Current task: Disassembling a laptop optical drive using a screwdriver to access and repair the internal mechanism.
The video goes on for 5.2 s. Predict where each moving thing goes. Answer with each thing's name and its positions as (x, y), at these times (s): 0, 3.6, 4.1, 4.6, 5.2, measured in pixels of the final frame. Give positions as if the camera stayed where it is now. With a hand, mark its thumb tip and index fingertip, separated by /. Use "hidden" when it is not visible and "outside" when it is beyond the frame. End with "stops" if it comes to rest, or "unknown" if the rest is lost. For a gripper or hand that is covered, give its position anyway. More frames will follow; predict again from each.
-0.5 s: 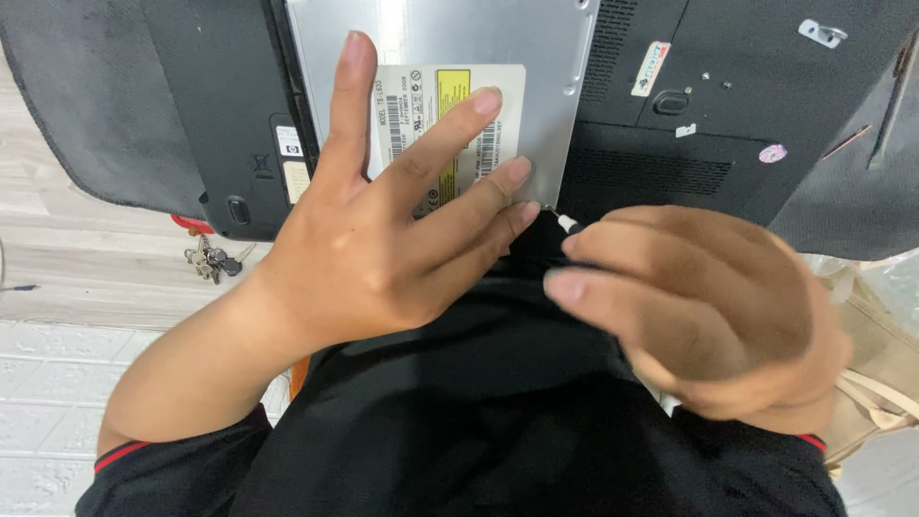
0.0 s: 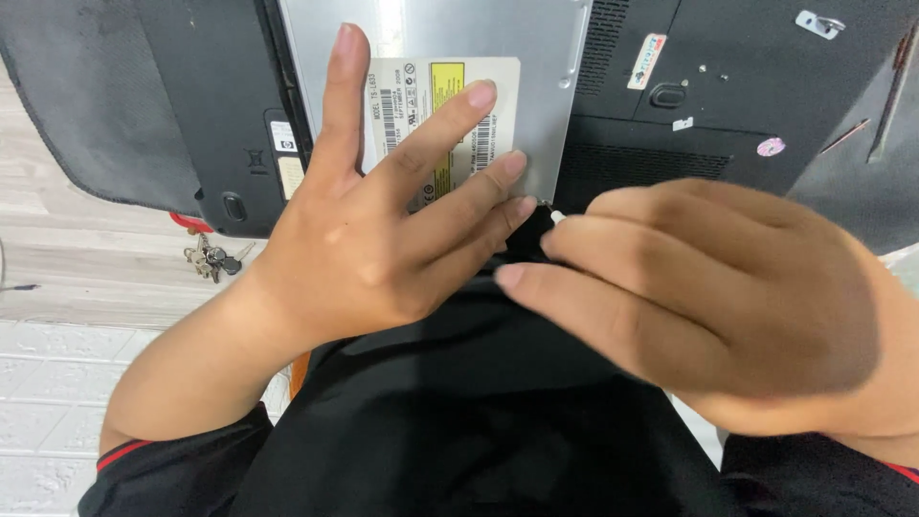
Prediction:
silver metal drive cover with label: (438, 83) (464, 78) (442, 106) (422, 171) (470, 263)
black optical drive body: (424, 89) (446, 97) (431, 109) (413, 170) (462, 260)
small black screwdriver with blue cap: (561, 221) hidden (746, 277) (756, 252) (696, 257)
left hand: (532, 204)/(515, 197) (540, 187)/(573, 205) (573, 272)/(536, 177) (460, 240)/(501, 240) (433, 356)/(479, 345)

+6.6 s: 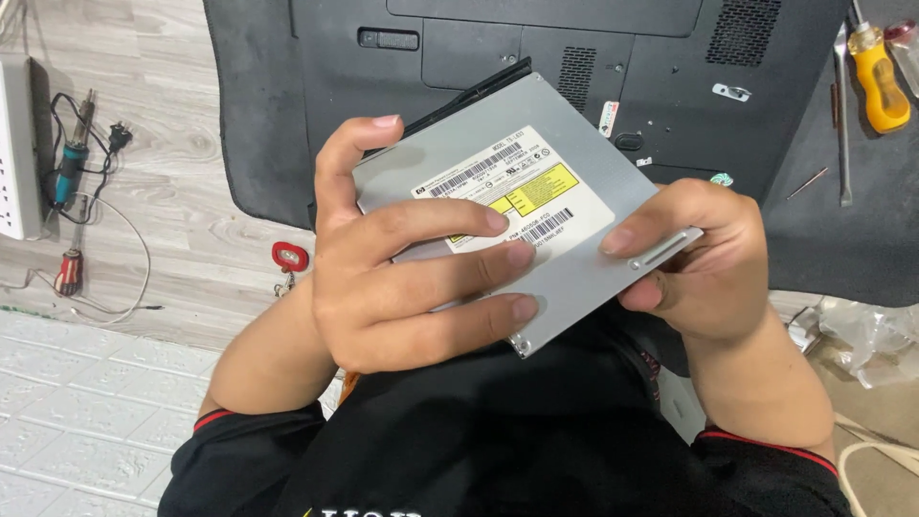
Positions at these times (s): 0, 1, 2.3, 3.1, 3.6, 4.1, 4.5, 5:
silver metal drive cover with label: (517, 208) (524, 215) (519, 184) (506, 133) (523, 156) (455, 218) (460, 218) (488, 222)
black optical drive body: (511, 201) (518, 208) (512, 178) (503, 124) (520, 148) (449, 208) (456, 207) (469, 218)
left hand: (497, 284)/(525, 299) (483, 332)/(500, 298) (453, 292)/(331, 59) (391, 185)/(432, 118) (420, 208)/(450, 105) (468, 168)/(465, 63) (467, 245)/(452, 85) (468, 363)/(422, 112)
right hand: (640, 301)/(629, 245) (661, 288)/(648, 248) (666, 248)/(655, 172) (554, 269)/(622, 168) (544, 269)/(570, 185) (508, 318)/(528, 242) (533, 353)/(553, 234) (516, 365)/(555, 174)

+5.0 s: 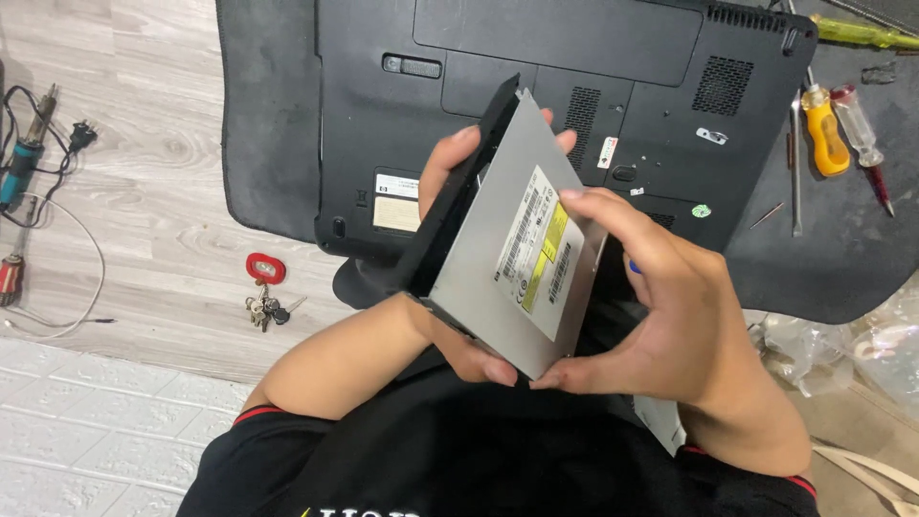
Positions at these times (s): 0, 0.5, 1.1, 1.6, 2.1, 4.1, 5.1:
silver metal drive cover with label: (520, 241) (518, 256) (512, 222) (506, 211) (555, 220) (769, 307) (720, 263)
black optical drive body: (503, 237) (504, 247) (497, 208) (493, 194) (500, 164) (385, 152) (385, 152)
small black screwdriver with blue cap: (635, 267) (645, 296) hidden hidden (754, 292) hidden hidden
left hand: (507, 373)/(477, 139) (490, 400)/(486, 149) (418, 354)/(445, 134) (424, 254)/(493, 73) (384, 202)/(488, 59) (313, 106)/(278, 59) (650, 305)/(631, 298)
right hand: (535, 376)/(574, 200) (555, 372)/(580, 214) (533, 354)/(564, 243) (561, 326)/(547, 316) (591, 359)/(570, 336) (816, 437)/(778, 355) (729, 318)/(773, 286)

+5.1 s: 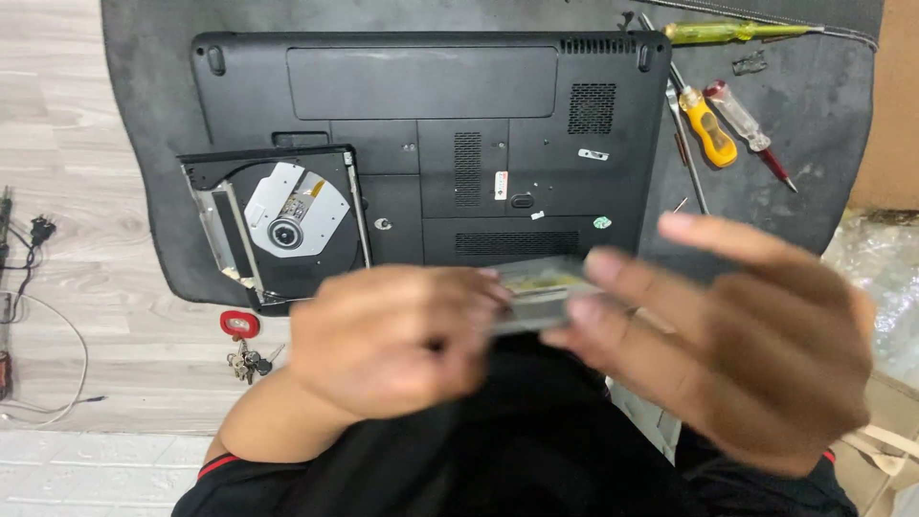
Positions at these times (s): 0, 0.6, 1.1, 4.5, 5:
silver metal drive cover with label: (543, 292) (509, 281) (545, 300) hidden (716, 321)
black optical drive body: (280, 223) (280, 223) (280, 223) (291, 219) (308, 220)
small black screwdriver with blue cap: hidden (627, 263) (634, 250) hidden (780, 272)
left hand: (487, 340)/(478, 333) (431, 244)/(432, 226) (455, 281)/(470, 267) (317, 293)/(268, 205) (329, 298)/(282, 215)
right hand: (558, 341)/(581, 309) (555, 241)/(551, 183) (562, 244)/(539, 191) unknown

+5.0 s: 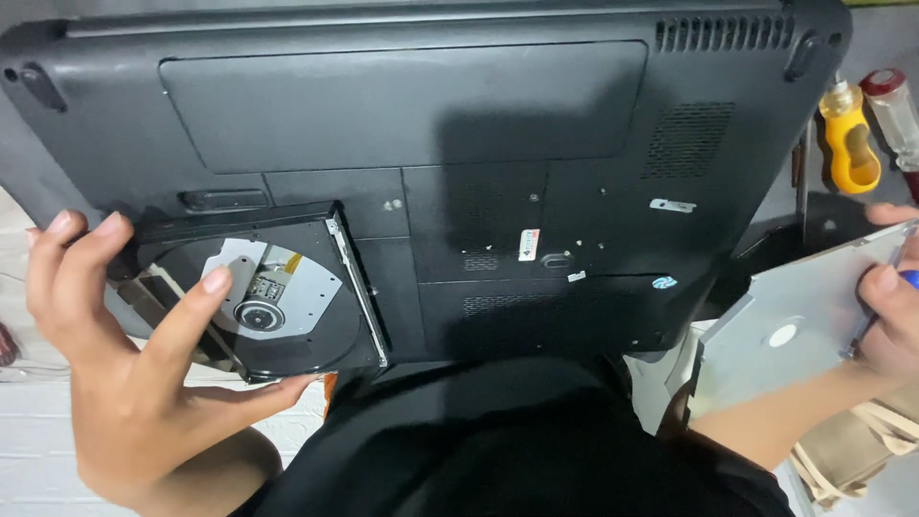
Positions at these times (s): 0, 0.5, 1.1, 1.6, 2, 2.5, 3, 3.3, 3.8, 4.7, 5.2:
silver metal drive cover with label: (797, 327) (836, 387) (842, 395) (832, 404) (827, 436) (814, 454) (800, 390) (807, 368) (797, 328) (739, 366) (598, 418)
black optical drive body: (261, 294) (264, 276) (258, 294) (258, 294) (258, 294) (242, 285) (253, 291) (265, 309) (273, 330) (277, 360) (323, 401)
small black screwdriver with blue cap: (908, 281) hidden hidden hidden hidden hidden hidden hidden hidden (875, 397) outside
left hand: (313, 372)/(223, 277) (318, 348)/(236, 246) (560, 343)/(576, 299) (577, 357)/(590, 303) (388, 330)/(362, 270) (175, 322)/(30, 250) (161, 296)/outside (89, 282)/(85, 251) (163, 324)/(125, 290) (162, 387)/(149, 349) (236, 483)/(207, 368)
right hand: (868, 259)/(883, 222) (842, 259)/(834, 270) (916, 377)/(897, 383) outside/(889, 382) (895, 414)/(901, 414) (864, 404)/(843, 405) (868, 371)/(855, 390) (909, 373)/(884, 365) (896, 334)/(872, 334) (842, 382)/(859, 377) outside

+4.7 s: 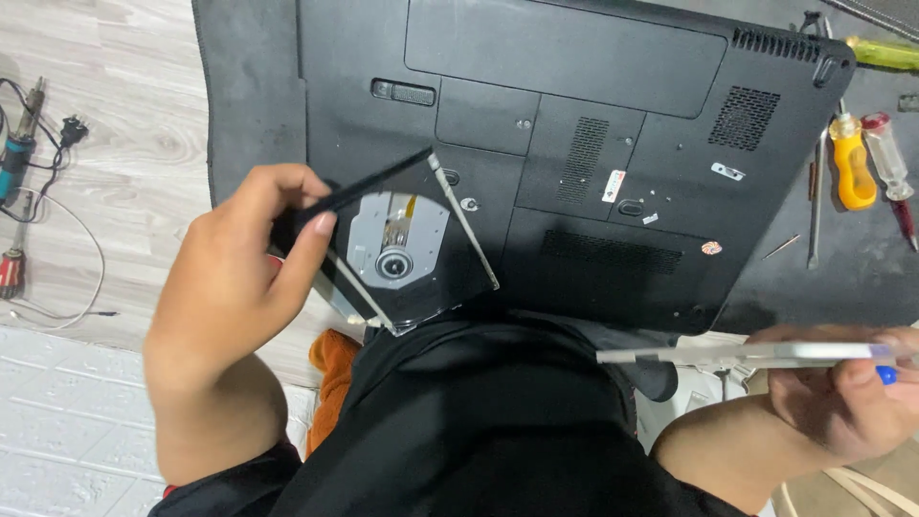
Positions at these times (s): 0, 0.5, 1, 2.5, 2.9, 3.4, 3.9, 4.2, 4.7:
silver metal drive cover with label: (761, 355) (652, 348) (648, 304) (475, 279) (471, 271) (612, 190) (769, 268) (685, 305) (591, 313)
black optical drive body: (395, 244) (433, 277) (436, 273) (481, 298) (477, 289) (596, 232) (621, 188) (592, 222) (580, 254)
small black screwdriver with blue cap: (879, 375) (746, 473) (695, 447) (881, 226) (857, 205) hidden hidden hidden (863, 192)
left hand: (322, 222)/(320, 193) (357, 314)/(369, 209) (393, 340)/(416, 212) (428, 304)/(464, 241) (432, 298)/(459, 234) (549, 236)/(582, 152) (611, 132)/(669, 86) (629, 112)/(677, 142) (609, 299)/(667, 223)
right hand: (851, 362)/(864, 360) (712, 467)/(689, 468) (680, 440)/(640, 414) (870, 226)/(895, 159) (829, 186)/(855, 131) (797, 238)/(781, 165) outside (780, 236)/(772, 187) (644, 251)/(652, 206)

